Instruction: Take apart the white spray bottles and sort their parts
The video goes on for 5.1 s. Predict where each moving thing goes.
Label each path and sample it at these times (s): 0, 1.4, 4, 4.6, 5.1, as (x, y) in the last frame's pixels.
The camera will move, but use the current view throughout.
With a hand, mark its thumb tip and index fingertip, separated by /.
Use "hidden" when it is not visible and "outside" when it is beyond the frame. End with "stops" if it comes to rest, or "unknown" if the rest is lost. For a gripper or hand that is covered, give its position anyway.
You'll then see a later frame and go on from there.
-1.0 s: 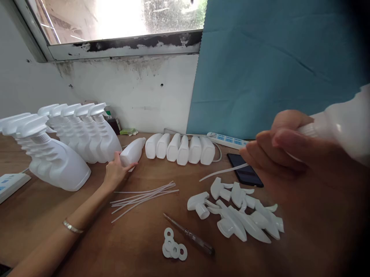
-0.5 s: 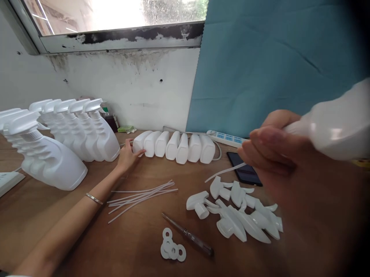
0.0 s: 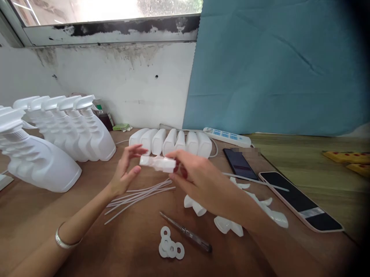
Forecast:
white trigger spray head: (158, 163) (143, 207) (145, 243) (160, 189) (165, 188)
thin white dip tube: (246, 178) (219, 186) (124, 194) hidden hidden
clear-handled screwdriver: (188, 233) (188, 233) (188, 233) (196, 227) (200, 230)
left hand: (140, 165)/(141, 146) (148, 219)/(154, 218) (133, 258)/(156, 229) (163, 185)/(164, 188) (166, 181)/(167, 191)
right hand: (175, 172)/(167, 164) (161, 216)/(169, 218) (145, 196)/(143, 197) (209, 234)/(209, 240) unknown

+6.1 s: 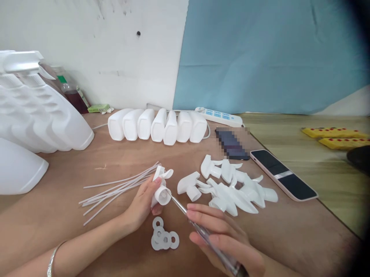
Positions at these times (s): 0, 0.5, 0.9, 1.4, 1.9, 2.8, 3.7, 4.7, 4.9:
clear-handled screwdriver: (201, 231) (193, 231) (209, 199) (207, 190) (204, 190) (199, 190) (199, 189) (210, 227) (181, 258)
left hand: (161, 177)/(163, 189) (162, 175)/(161, 192) (163, 174)/(161, 190) (164, 175)/(158, 191) (168, 179)/(159, 195) (169, 190)/(165, 188) (171, 190)/(165, 188) (163, 187)/(166, 186) (170, 181)/(176, 187)
right hand: (198, 235)/(206, 248) (196, 231)/(201, 244) (205, 199)/(217, 199) (209, 189)/(216, 189) (207, 185)/(210, 186) (205, 182)/(206, 185) (207, 182)/(208, 185) (204, 225)/(212, 223) outside

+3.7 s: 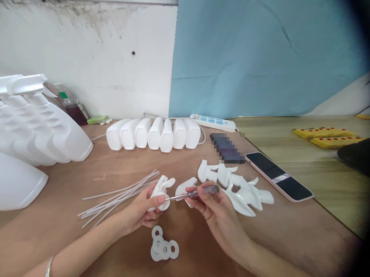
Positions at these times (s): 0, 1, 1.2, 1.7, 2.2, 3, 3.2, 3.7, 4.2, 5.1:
white trigger spray head: (162, 193) (157, 193) (163, 192) (190, 174) (183, 175) stops
clear-handled screwdriver: (194, 194) (209, 234) (185, 271) (177, 269) (183, 255) (173, 236) (178, 242) (182, 254) stops
white plastic bottle: (70, 135) (70, 135) (70, 135) (70, 135) (70, 135) (62, 134) (65, 136) (145, 148) (168, 227) (165, 195)
white trigger spray head: (30, 85) (30, 85) (30, 85) (30, 85) (30, 85) (29, 85) (31, 85) (235, 114) (276, 194) (257, 191)
left hand: (167, 196)/(163, 195) (159, 194)/(163, 193) (166, 188)/(173, 194) (204, 178)/(199, 180) (147, 164)/(147, 154) (84, 153)/(72, 161) (81, 153)/(74, 165) (111, 174)/(99, 155) (117, 245)/(132, 230) (132, 202)/(133, 180)
right hand: (201, 188)/(202, 190) (200, 230)/(206, 227) outside outside outside (173, 232)/(172, 216) (175, 235)/(172, 216) (199, 231)/(200, 178) (235, 174)/(213, 176) (227, 176)/(210, 171)

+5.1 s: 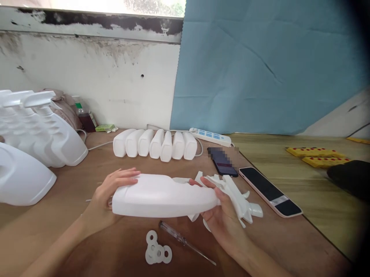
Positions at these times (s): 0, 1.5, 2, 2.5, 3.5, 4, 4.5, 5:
white plastic bottle: (162, 196) (104, 141) (113, 137) (110, 141) stops
white trigger spray head: (234, 196) hidden hidden hidden (108, 212) (66, 215) (58, 223) (66, 208)
thin white dip tube: hidden hidden hidden (185, 192) (234, 226) (149, 208) (94, 196) (86, 202)
left hand: (133, 203)/(136, 183) (106, 136)/(93, 139) (112, 138)/(106, 141) (102, 139)/(96, 136) (154, 216)/(157, 217) (141, 220)/(148, 218) (143, 227)/(146, 229) (141, 211)/(141, 218)

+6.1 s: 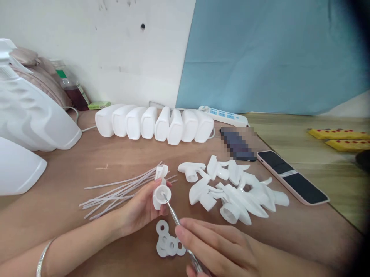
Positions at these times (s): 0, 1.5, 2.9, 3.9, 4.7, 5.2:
clear-handled screwdriver: hidden (213, 200) (211, 192) (189, 261) outside (168, 231)
white trigger spray head: (161, 189) (164, 187) (170, 207) (216, 166) (221, 169) (221, 169)
left hand: (162, 179)/(169, 188) (166, 180)/(165, 194) (168, 214)/(168, 196) (222, 166)/(213, 167) (119, 143)/(113, 135) unknown

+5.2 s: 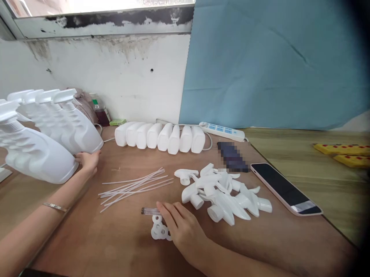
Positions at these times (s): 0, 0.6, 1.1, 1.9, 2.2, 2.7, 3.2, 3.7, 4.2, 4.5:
clear-handled screwdriver: (159, 212) (153, 219) (163, 203) (167, 209) stops
white plastic bottle: hidden hidden (90, 130) (156, 186) (151, 190) (161, 200) (155, 180) (114, 152) (89, 129) (101, 132)
white trigger spray head: hidden hidden (33, 76) (231, 186) (221, 186) (231, 179) (226, 181) (267, 224) hidden hidden
right hand: (170, 215)/(158, 203) (165, 220)/(154, 211) (169, 209)/(161, 208) (220, 174)/(202, 171) (207, 176)/(197, 174) (224, 170)/(201, 171) (218, 173)/(197, 170) (249, 215)/(222, 193) (172, 265)/(166, 253) (170, 266)/(159, 260)

